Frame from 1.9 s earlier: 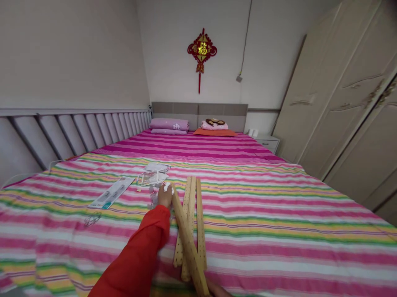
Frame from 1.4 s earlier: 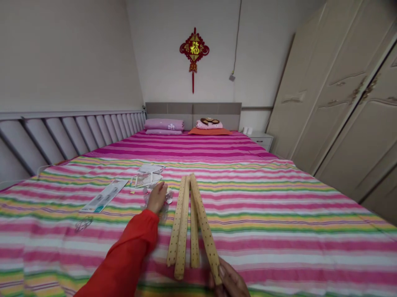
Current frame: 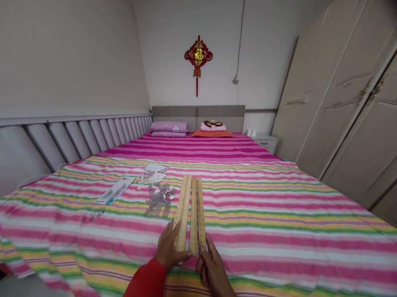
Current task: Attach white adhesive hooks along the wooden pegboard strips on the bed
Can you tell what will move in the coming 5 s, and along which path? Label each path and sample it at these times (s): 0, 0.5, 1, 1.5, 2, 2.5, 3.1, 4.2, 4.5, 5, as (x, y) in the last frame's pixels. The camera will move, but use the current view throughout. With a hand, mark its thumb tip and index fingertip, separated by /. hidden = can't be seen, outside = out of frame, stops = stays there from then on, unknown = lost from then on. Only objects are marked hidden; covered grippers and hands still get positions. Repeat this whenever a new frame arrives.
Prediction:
left hand: (186, 252)/(180, 223) (175, 213)/(175, 210) (191, 229)/(191, 221) (142, 252)/(176, 263) (174, 220)/(178, 243) (173, 200)/(174, 197) (174, 196)/(173, 196) (210, 246)/(207, 244) (207, 242)/(205, 238) (209, 244)/(206, 241)
right hand: (203, 244)/(204, 234) (210, 248)/(208, 239) (212, 250)/(209, 257) (310, 284)/(265, 274) (225, 237)/(223, 264) (201, 240)/(203, 260) (210, 249)/(208, 269) (211, 242)/(206, 247) (212, 242)/(208, 252) (212, 242)/(210, 240)

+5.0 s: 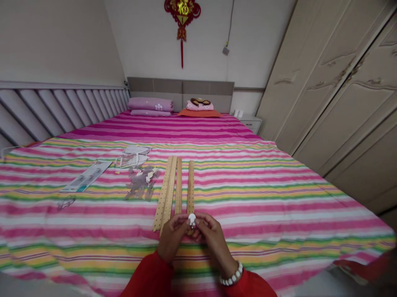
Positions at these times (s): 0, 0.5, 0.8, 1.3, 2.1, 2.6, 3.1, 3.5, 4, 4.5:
white adhesive hook: (192, 219) (192, 221) (192, 220) (193, 229) (192, 226) (191, 218) (191, 221) (191, 221) (190, 225) (191, 225)
left hand: (192, 220)/(190, 218) (193, 222)/(189, 219) (192, 224)/(190, 218) (193, 230)/(193, 227) (189, 219)/(188, 217) (190, 218)/(189, 214) (188, 221)/(192, 217) (186, 222)/(191, 218) (179, 230)/(190, 219) (185, 230)/(191, 219)
right hand: (195, 219)/(194, 216) (189, 227)/(193, 212) (194, 229)/(193, 215) (194, 216)/(194, 215) (195, 224)/(195, 226) (192, 215)/(194, 221) (191, 217)/(196, 222) (191, 216)/(197, 222) (190, 216)/(196, 226) (191, 215)/(198, 226)

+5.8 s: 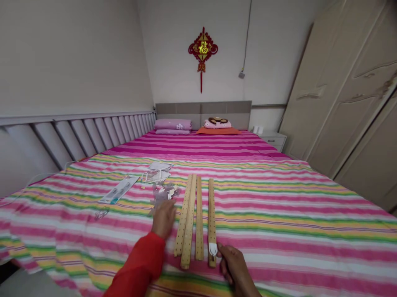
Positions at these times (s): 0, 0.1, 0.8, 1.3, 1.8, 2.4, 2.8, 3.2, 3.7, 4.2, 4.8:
white adhesive hook: hidden hidden hidden (183, 217) (211, 245) (217, 250) (221, 254) (221, 259) (216, 253) (221, 245) (214, 232)
left hand: (174, 208)/(178, 203) (170, 200)/(172, 194) (166, 197)/(168, 196) (182, 217)/(178, 211) (212, 245)/(208, 240) (214, 252)/(213, 250) (220, 259)/(218, 249) (217, 257)/(214, 250) (216, 260)/(211, 259) (218, 245)/(215, 240) (212, 236)/(213, 230)
right hand: (219, 239)/(219, 256) (218, 240)/(219, 256) (219, 240)/(219, 257) (222, 242)/(221, 256) (219, 245)/(215, 249) (214, 262)/(212, 244) (220, 258)/(217, 249) (218, 266)/(215, 250) (221, 260)/(216, 252) (224, 243)/(222, 242) (214, 228)/(216, 230)

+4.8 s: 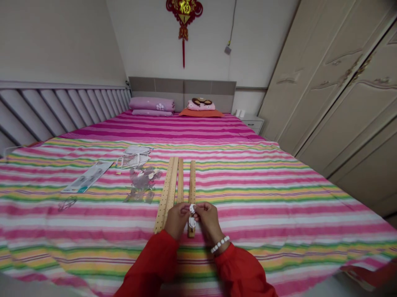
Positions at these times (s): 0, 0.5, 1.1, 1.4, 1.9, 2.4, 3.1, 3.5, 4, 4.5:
white adhesive hook: hidden hidden hidden hidden hidden hidden hidden (154, 176) (185, 207) (190, 208)
left hand: (191, 212)/(193, 207) (187, 213)/(196, 209) (186, 215)/(193, 206) (187, 217)/(194, 207) (186, 216)/(194, 207) (161, 188)/(165, 184) (148, 175)/(149, 174) (154, 179)/(153, 177) (189, 208)/(185, 207) (195, 209)/(192, 207)
right hand: (193, 205)/(196, 207) (193, 205)/(196, 206) (193, 205)/(198, 206) (194, 206)/(197, 207) (195, 206)/(199, 207) (196, 201)/(199, 210) (197, 201)/(199, 209) (197, 201)/(200, 209) (204, 201)/(199, 206) (196, 208)/(195, 209)

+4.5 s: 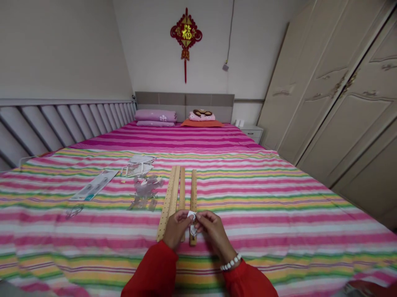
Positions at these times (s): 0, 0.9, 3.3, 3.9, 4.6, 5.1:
white adhesive hook: (192, 215) (194, 205) stops
white adhesive hook: hidden hidden hidden hidden (170, 193) (192, 206)
left hand: (196, 216)/(193, 214) (192, 205)/(194, 204) (161, 185)/(163, 186) (155, 181)/(154, 185) (168, 192)/(169, 191) (193, 201)/(190, 206)
right hand: (197, 215)/(196, 217) (196, 202)/(198, 207) (197, 198)/(200, 208) (197, 199)/(200, 209) (198, 200)/(201, 208) (195, 201)/(193, 198)

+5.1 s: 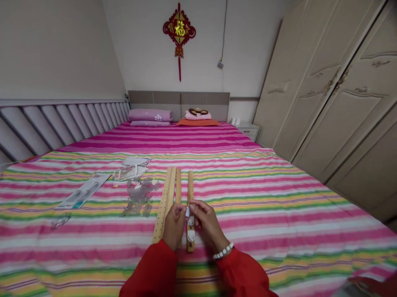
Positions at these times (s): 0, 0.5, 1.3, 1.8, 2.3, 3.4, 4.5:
white adhesive hook: (188, 211) (192, 209) (190, 214) (191, 210) (193, 209) (189, 197) (195, 197)
left hand: (190, 206)/(187, 210) (189, 211)/(188, 211) (193, 219)/(186, 204) (192, 215)/(189, 212) (193, 212)/(195, 217) (192, 197)/(190, 195) (197, 200)/(196, 193)
right hand: (192, 206)/(190, 202) (196, 204)/(195, 217) (193, 214)/(192, 213) (196, 209)/(193, 210) (197, 208)/(197, 208) (190, 198)/(189, 196) (196, 197)/(196, 201)

